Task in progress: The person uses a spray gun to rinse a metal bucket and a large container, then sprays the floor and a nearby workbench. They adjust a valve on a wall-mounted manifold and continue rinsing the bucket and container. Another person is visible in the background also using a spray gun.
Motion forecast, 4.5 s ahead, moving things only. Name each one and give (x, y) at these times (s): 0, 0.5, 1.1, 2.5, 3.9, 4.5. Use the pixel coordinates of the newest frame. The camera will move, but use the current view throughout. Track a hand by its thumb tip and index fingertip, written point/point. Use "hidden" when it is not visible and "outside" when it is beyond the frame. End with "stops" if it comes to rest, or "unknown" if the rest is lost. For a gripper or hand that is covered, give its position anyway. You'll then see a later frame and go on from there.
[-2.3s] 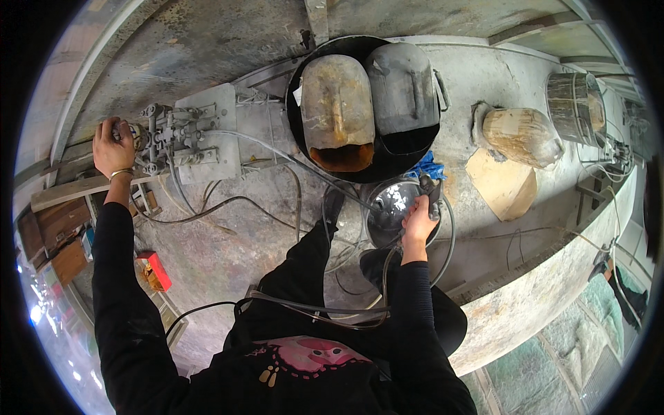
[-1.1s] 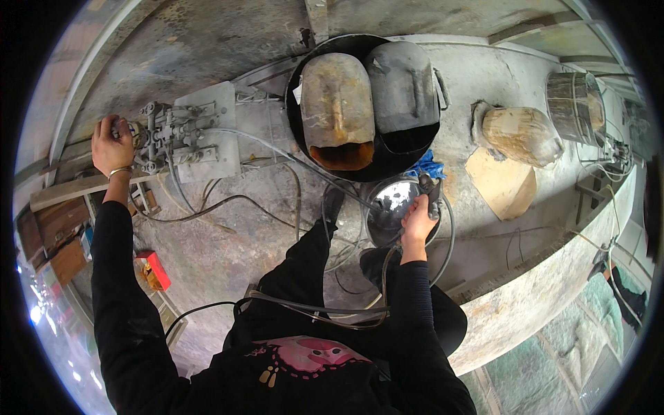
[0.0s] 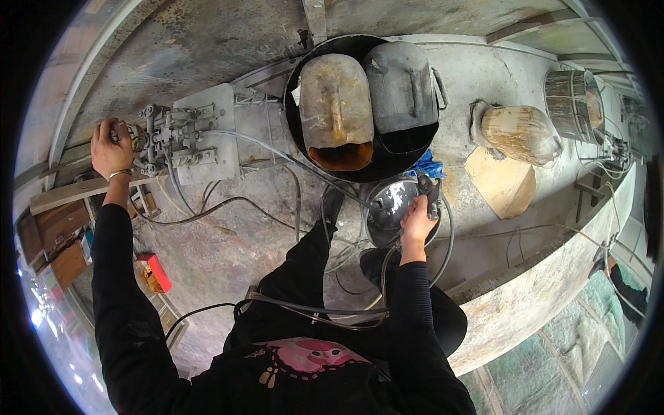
right hand: (420, 195)/(413, 204) (418, 195)/(412, 202) (418, 195)/(412, 201) (424, 189)/(415, 191) (445, 189)/(420, 204) (439, 187)/(418, 205)

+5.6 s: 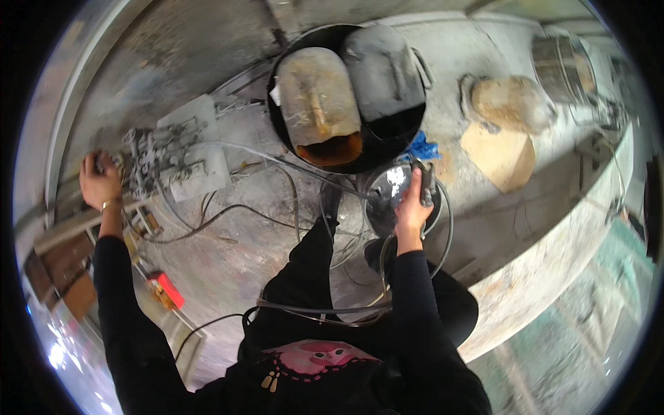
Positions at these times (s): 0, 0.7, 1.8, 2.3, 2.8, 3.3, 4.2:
metal spray gun with hoses: (424, 182) (405, 178) stops
right hand: (416, 171)/(407, 182) (398, 177)/(394, 186) stops

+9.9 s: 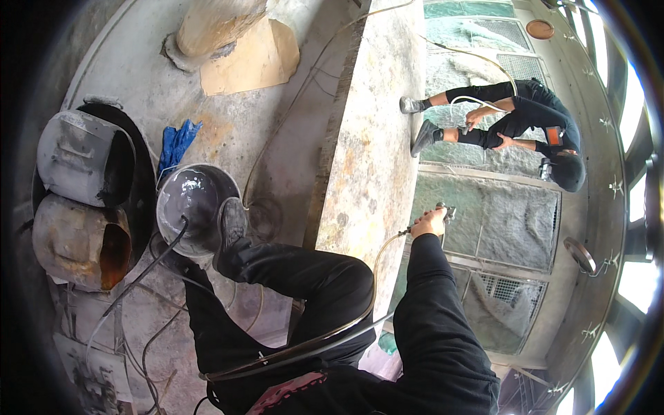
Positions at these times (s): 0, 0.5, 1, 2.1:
metal spray gun with hoses: (443, 214) (439, 210) (440, 217) (458, 227)
right hand: (443, 206)/(430, 211) (437, 202)/(424, 209) (441, 210)/(428, 214) (461, 222)/(444, 226)

